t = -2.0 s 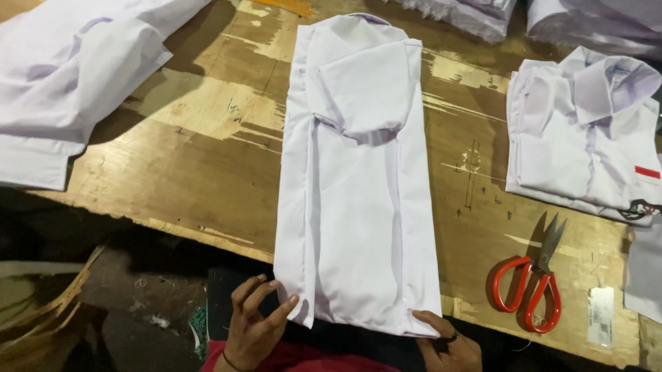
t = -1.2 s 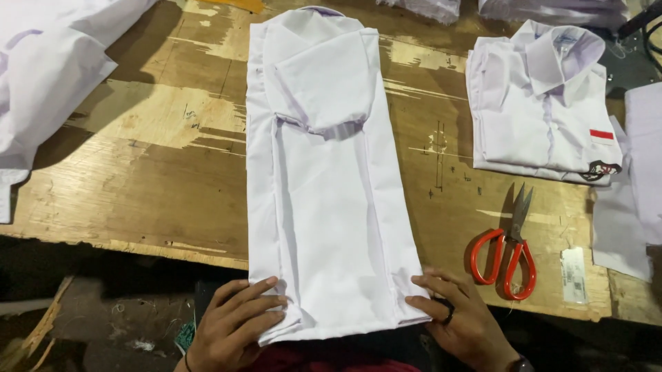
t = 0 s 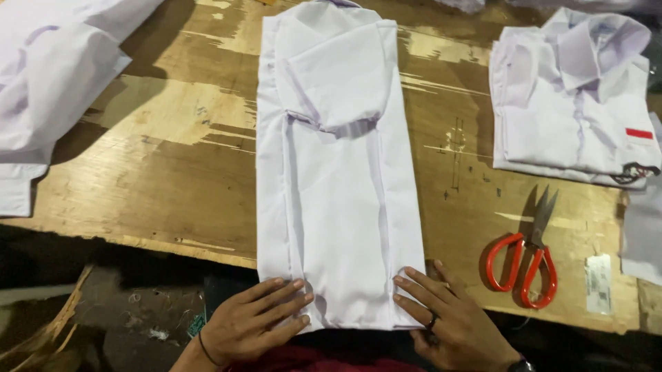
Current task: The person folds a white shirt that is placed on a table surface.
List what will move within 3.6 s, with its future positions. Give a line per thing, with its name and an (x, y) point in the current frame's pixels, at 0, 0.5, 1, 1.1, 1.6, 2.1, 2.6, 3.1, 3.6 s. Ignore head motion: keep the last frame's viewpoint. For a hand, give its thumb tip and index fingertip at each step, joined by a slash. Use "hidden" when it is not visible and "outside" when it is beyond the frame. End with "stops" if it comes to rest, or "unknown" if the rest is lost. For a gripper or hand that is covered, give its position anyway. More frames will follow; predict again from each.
white collared shirt: (336, 174) (332, 159) (332, 159) (333, 160) (330, 161) (330, 167) (328, 164) (332, 156) (334, 152)
left hand: (299, 327)/(307, 320) (308, 329)/(317, 322) (298, 319)/(308, 314) (298, 312)/(306, 307) (296, 301)/(299, 298) (287, 301)/(296, 298) (283, 303)/(293, 279) (282, 225)/(279, 221) (282, 218)/(277, 211)
right hand: (411, 325)/(395, 299) (400, 228)/(400, 212) (465, 298)/(500, 318) (470, 292)/(467, 286) (394, 235)/(398, 228) (413, 317)/(409, 293) (412, 295)/(403, 282) (413, 228)/(410, 211) (412, 213)/(405, 210)

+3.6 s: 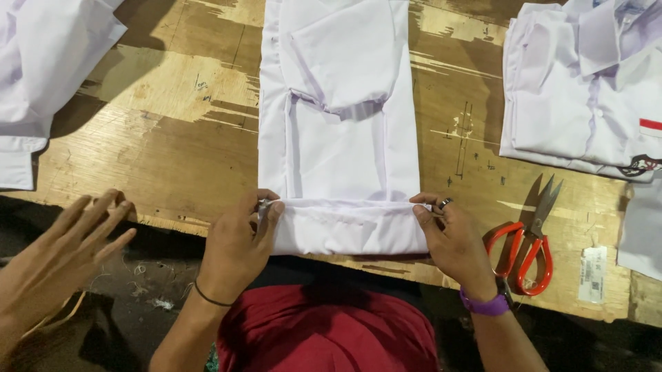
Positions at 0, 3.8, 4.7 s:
white collared shirt: (338, 136) (357, 151) (344, 134)
left hand: (280, 209)/(274, 200) outside outside

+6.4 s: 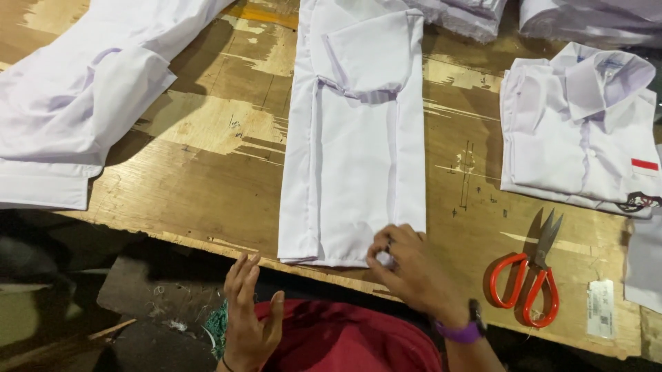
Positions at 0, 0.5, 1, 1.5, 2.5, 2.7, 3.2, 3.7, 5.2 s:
white collared shirt: (356, 134) (352, 137) (351, 136) (351, 136) (351, 136) (351, 136) (360, 164) (362, 164) (366, 153)
left hand: (280, 293)/(257, 267) (397, 299)/(380, 243) (403, 366)/(406, 315) (330, 332)/(327, 314) (253, 309)/(259, 292) (269, 285)/(289, 260) (293, 286)/(303, 280) (299, 273)/(303, 259) (323, 232)/(317, 229)
right hand: (369, 263)/(376, 264) (453, 318)/(451, 315) (434, 296)/(430, 289) (419, 283)/(419, 261) (401, 326)/(405, 338) (409, 347)/(399, 332) (403, 308)/(403, 287) (426, 285)/(422, 272) (370, 235)/(373, 236)

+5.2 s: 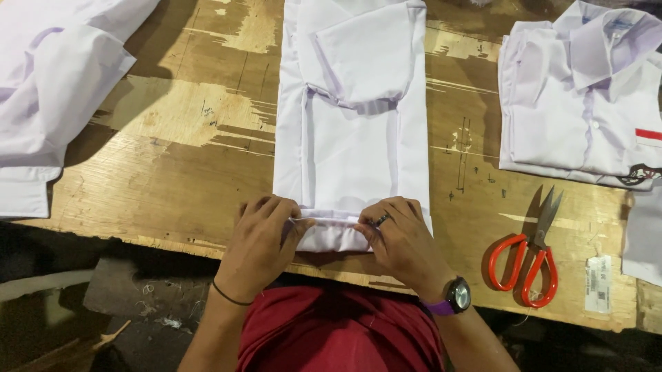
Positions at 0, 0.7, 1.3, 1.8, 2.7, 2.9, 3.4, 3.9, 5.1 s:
white collared shirt: (352, 132) (351, 135) (352, 134) (351, 135) (358, 137) (357, 134) (359, 134) (358, 134) (357, 167)
left hand: (307, 224)/(301, 221) (296, 226)/(282, 207) (287, 217)/(273, 214) (336, 245)/(327, 207) (311, 289)/(307, 241) (293, 279)/(306, 241) (320, 294)/(300, 233) (279, 281)/(292, 241) (284, 300)/(287, 286)
right hand: (358, 224)/(362, 225) (355, 222)/(358, 212) (361, 218)/(362, 217) (339, 271)/(340, 229) (379, 296)/(391, 249) (378, 296)/(389, 249) (394, 286)/(405, 243) (420, 274)/(417, 250) (419, 322)/(422, 293)

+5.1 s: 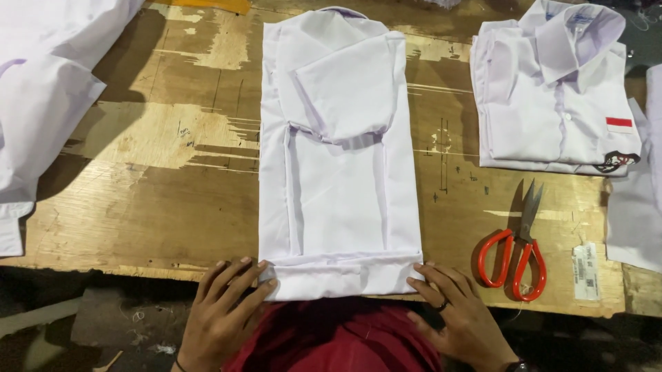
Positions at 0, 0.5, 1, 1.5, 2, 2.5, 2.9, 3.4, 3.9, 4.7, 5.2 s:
white collared shirt: (337, 160) (334, 174) (329, 105) (334, 79) (334, 79) (334, 71) (336, 90) (331, 98) (324, 100) (328, 100) (325, 94)
left hand: (272, 298)/(274, 284) (253, 308)/(258, 297) (234, 132)/(239, 142) (253, 16)/(258, 30) (262, 5)/(257, 8) (264, 119)/(263, 126) (260, 145)/(261, 161) (264, 141)/(256, 147) (249, 109)/(245, 124) (238, 47)/(232, 59) (317, 102)/(286, 62)
right hand: (411, 309)/(410, 280) (419, 302)/(416, 297) (432, 135)/(429, 128) (420, 23)/(415, 18) (419, 24)/(421, 17) (410, 136)/(413, 140) (410, 145)/(417, 154) (410, 145)/(414, 154) (421, 91)/(421, 91) (383, 36)/(389, 29) (316, 88)/(317, 53)

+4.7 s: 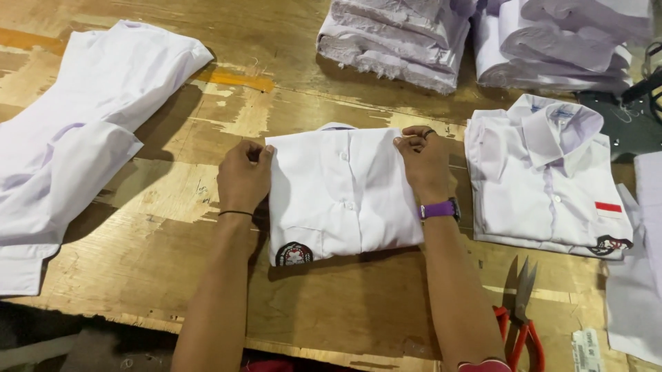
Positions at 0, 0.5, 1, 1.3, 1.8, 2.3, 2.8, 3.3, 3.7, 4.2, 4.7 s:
white collared shirt: (344, 192) (343, 195) (339, 196) (340, 198) (351, 204) (349, 203) (352, 206) (377, 173) (348, 228) (348, 247) (346, 241)
left hand: (270, 148)/(264, 154) (335, 202)/(311, 166) (326, 192)/(315, 154) (321, 182)/(312, 146) (279, 167)/(272, 166) (280, 163)/(272, 162) (290, 169)/(285, 166) (283, 208)/(276, 185) (296, 307)/(292, 273) (294, 305)/(268, 269) (278, 250)/(255, 229)
right hand: (397, 140)/(403, 134) (335, 190)/(339, 157) (328, 183)/(325, 155) (325, 182)/(323, 154) (397, 156)/(406, 159) (400, 155)/(405, 164) (400, 152)/(415, 138) (464, 179)/(468, 165) (440, 288)/(422, 263) (424, 272)/(429, 263) (392, 222)/(397, 205)

